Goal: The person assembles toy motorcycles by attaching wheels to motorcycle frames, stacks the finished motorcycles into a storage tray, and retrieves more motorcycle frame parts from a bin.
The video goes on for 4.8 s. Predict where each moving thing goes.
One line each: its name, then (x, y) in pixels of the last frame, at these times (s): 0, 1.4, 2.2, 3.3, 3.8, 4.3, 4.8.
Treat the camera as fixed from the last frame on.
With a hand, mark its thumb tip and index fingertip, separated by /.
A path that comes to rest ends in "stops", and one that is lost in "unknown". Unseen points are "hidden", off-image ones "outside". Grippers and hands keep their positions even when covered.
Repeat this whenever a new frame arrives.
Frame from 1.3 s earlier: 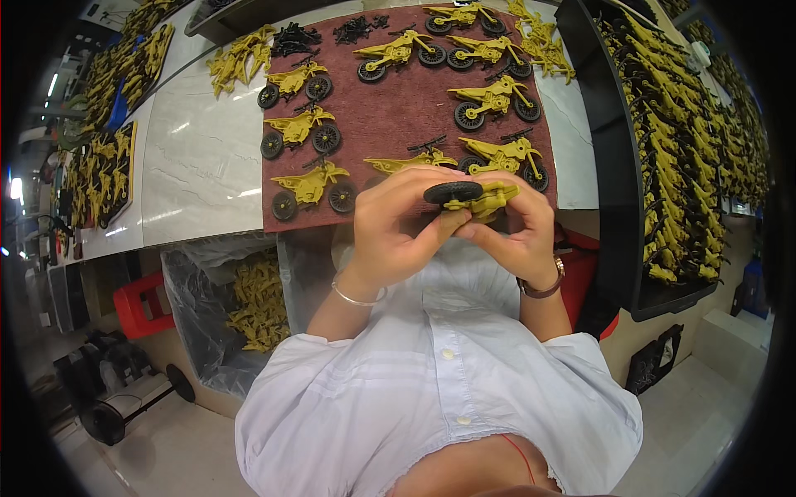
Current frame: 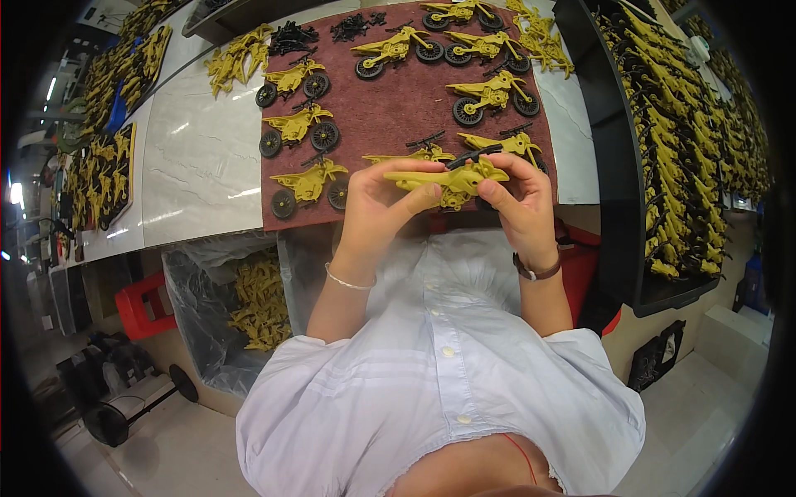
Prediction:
yellow toy motorcycle: (455, 183) (446, 177) (400, 176) (408, 151) (390, 145) (385, 147) (377, 96)
left hand: (438, 197)/(438, 165) (448, 203)/(442, 158) (381, 177)/(394, 142) (400, 163)/(410, 128) (377, 149)/(398, 126) (358, 163)/(386, 128) (377, 109)/(372, 88)
right hand: (475, 191)/(475, 161) (460, 205)/(480, 141) (534, 57)/(548, 38) (426, 181)/(441, 153) (414, 195)/(434, 157) (414, 187)/(426, 166) (533, 66)/(546, 47)

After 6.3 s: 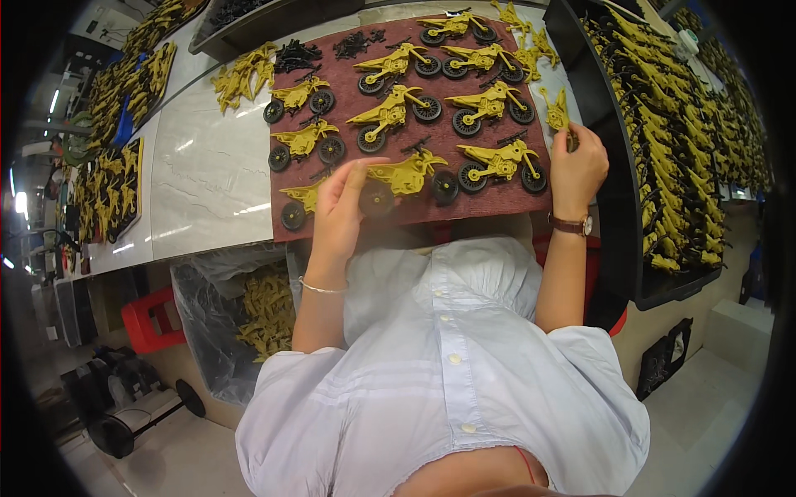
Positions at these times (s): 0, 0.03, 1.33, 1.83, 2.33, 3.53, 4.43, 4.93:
yellow toy motorcycle: (408, 175) (404, 173) (433, 182) (456, 185) (456, 187) (454, 194) (470, 187) (468, 186)
yellow plastic fairing shell: (556, 112) (557, 111) (427, 170) (453, 177) (453, 179) (450, 187) (479, 172) (477, 171)
left hand: (362, 164)/(389, 164) (356, 164)/(384, 162) (409, 175)/(416, 160) (435, 188)/(436, 166) (434, 187)/(437, 166) (435, 195)/(437, 175) (444, 206)/(444, 196) (435, 205)/(440, 203)
right hand: (564, 130)/(570, 124) (566, 130)/(572, 124) (465, 185)/(453, 170) (473, 192)/(465, 166) (484, 183)/(472, 162) (488, 180)/(478, 163) (463, 206)/(458, 178) (459, 201)/(452, 181)

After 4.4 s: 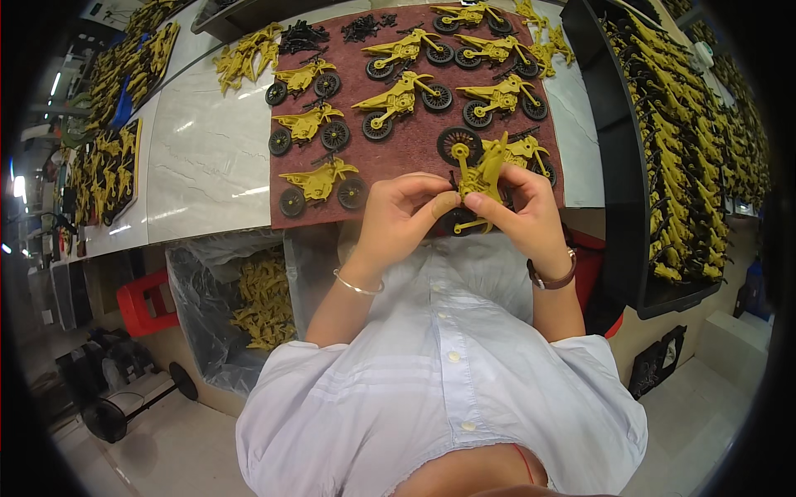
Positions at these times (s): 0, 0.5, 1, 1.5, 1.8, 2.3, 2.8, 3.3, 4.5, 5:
yellow toy motorcycle: (480, 183) (478, 181) (475, 182) (477, 180) (468, 190) (463, 196) (456, 188) (456, 181) (427, 154) (427, 154)
yellow plastic fairing shell: (491, 168) (490, 166) (486, 168) (490, 165) (479, 180) (458, 189) (449, 189) (443, 180) (421, 147) (421, 147)
left hand: (452, 200)/(453, 190) (443, 199)/(449, 197) (446, 194)/(451, 193) (433, 191)/(443, 190) (450, 192)/(449, 169) (445, 196)/(442, 158) (442, 202)/(440, 165) (441, 204)/(442, 169) (288, 185)/(279, 182) (267, 178)/(290, 167)
right hand: (473, 202)/(469, 172) (469, 197)/(462, 176) (465, 201)/(459, 177) (466, 202)/(463, 175) (457, 214)/(460, 189) (459, 217)/(468, 185) (479, 205)/(487, 161) (475, 207)/(500, 152) (553, 74)/(553, 65) (560, 80)/(565, 72)

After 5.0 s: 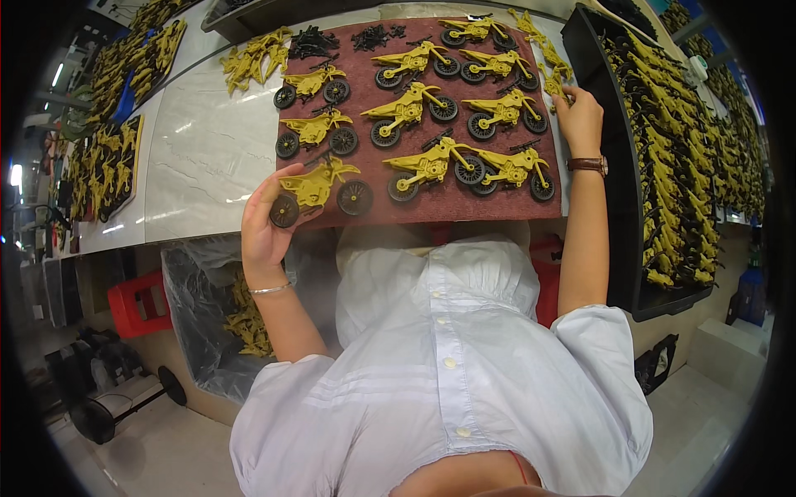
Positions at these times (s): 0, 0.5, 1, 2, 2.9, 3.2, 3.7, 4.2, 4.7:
yellow toy motorcycle: (313, 186) (396, 181) (442, 182) (460, 208) (469, 186) (462, 189) (461, 190) (474, 190) (490, 195)
yellow plastic fairing shell: (556, 84) (542, 82) (436, 171) (456, 200) (476, 172) (469, 177) (468, 181) (486, 180) (509, 181)
left hand: (273, 181)/(296, 170) (339, 172)/(378, 159) (395, 161)/(427, 154) (441, 207)/(450, 182) (438, 205)/(441, 195) (438, 207)/(440, 202) (423, 207)/(432, 203) (442, 214)/(439, 202) (455, 223)/(453, 206)
right hand: (557, 95)/(562, 86) (563, 123)/(566, 103) (486, 193)/(473, 174) (483, 213)/(479, 181) (472, 203)/(474, 171) (463, 207)/(466, 175) (460, 208)/(467, 176) (470, 212)/(477, 170) (479, 216)/(476, 189)

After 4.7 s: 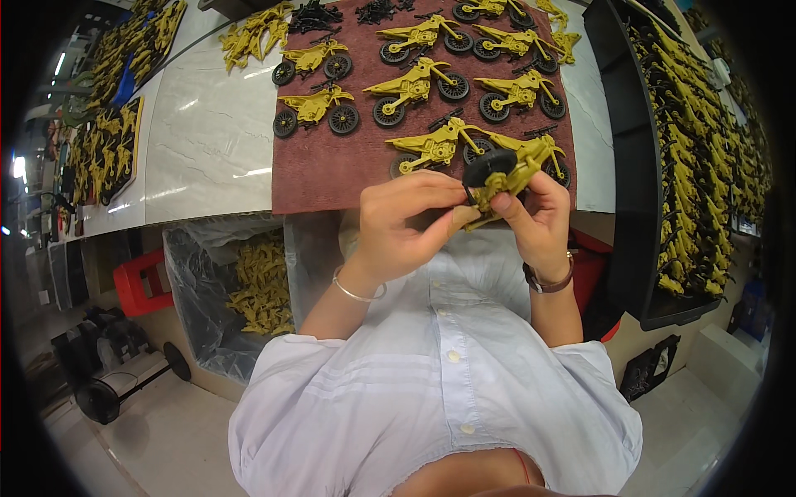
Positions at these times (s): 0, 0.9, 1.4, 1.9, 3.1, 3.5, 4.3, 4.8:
yellow toy motorcycle: (501, 183) (472, 204) (489, 195) (471, 191) (316, 165) stops
yellow toy motorcycle: (313, 108) (313, 108) (313, 108) (313, 108) (313, 108) (314, 109) (309, 69) (434, 152)
yellow plastic fairing shell: (522, 168) (489, 196) (485, 191) (453, 190) hidden (310, 158) stops
yellow plastic fairing shell: hidden hidden hidden hidden (571, 42) (569, 45) (550, 15) (434, 131)
left hand: (461, 213)/(460, 195) (483, 217)/(484, 185) (458, 206)/(457, 173) (465, 213)/(471, 186) (324, 140)/(318, 130) (292, 111)/(277, 103) (270, 86)/(286, 73) (378, 130)/(408, 123)
right hand: (487, 207)/(485, 177) (471, 224)/(474, 196) (496, 206)/(503, 169) (489, 210)/(497, 166) (573, 47)/(579, 41) (581, 53)/(579, 51) (571, 48)/(573, 36) (486, 162)/(472, 134)

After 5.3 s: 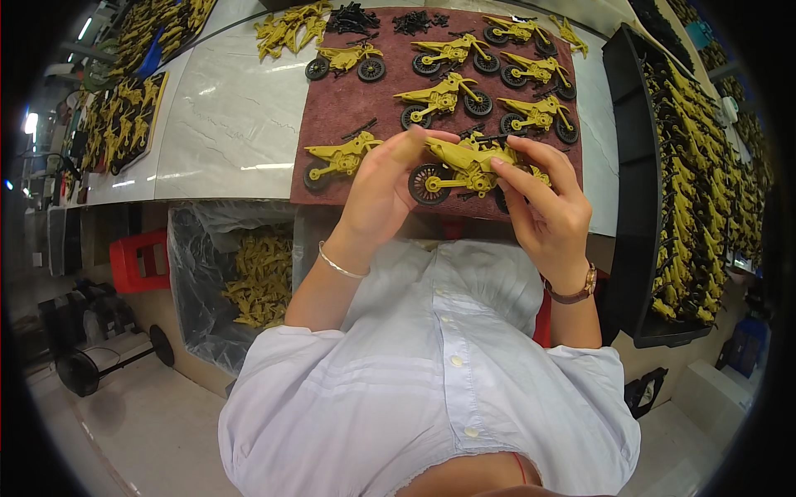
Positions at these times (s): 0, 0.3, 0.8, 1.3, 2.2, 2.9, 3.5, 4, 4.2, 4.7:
yellow toy motorcycle: (473, 170) (475, 172) (484, 183) (491, 149) (494, 169) (467, 180) (488, 180) (476, 170) (464, 158) (438, 144)
yellow plastic fairing shell: (468, 157) (469, 160) (480, 174) (501, 135) (512, 159) (474, 177) (472, 185) (456, 172) (443, 161) (419, 149)
left hand: (417, 131)/(454, 137) (462, 167)/(463, 144) (465, 182)/(470, 153) (466, 183)/(466, 163) (466, 196)/(462, 179) (460, 169)/(457, 143) (456, 200)/(456, 160) (454, 204)/(461, 173) (452, 189)/(450, 146) (434, 174)/(433, 131)
right hand: (511, 188)/(500, 163) (509, 193)/(501, 168) (503, 193)/(501, 159) (515, 176)/(516, 144) (484, 190)/(480, 162) (477, 210)/(481, 171) (509, 198)/(524, 155) (486, 190)/(504, 144) (476, 182)/(490, 126) (451, 167)/(455, 132)

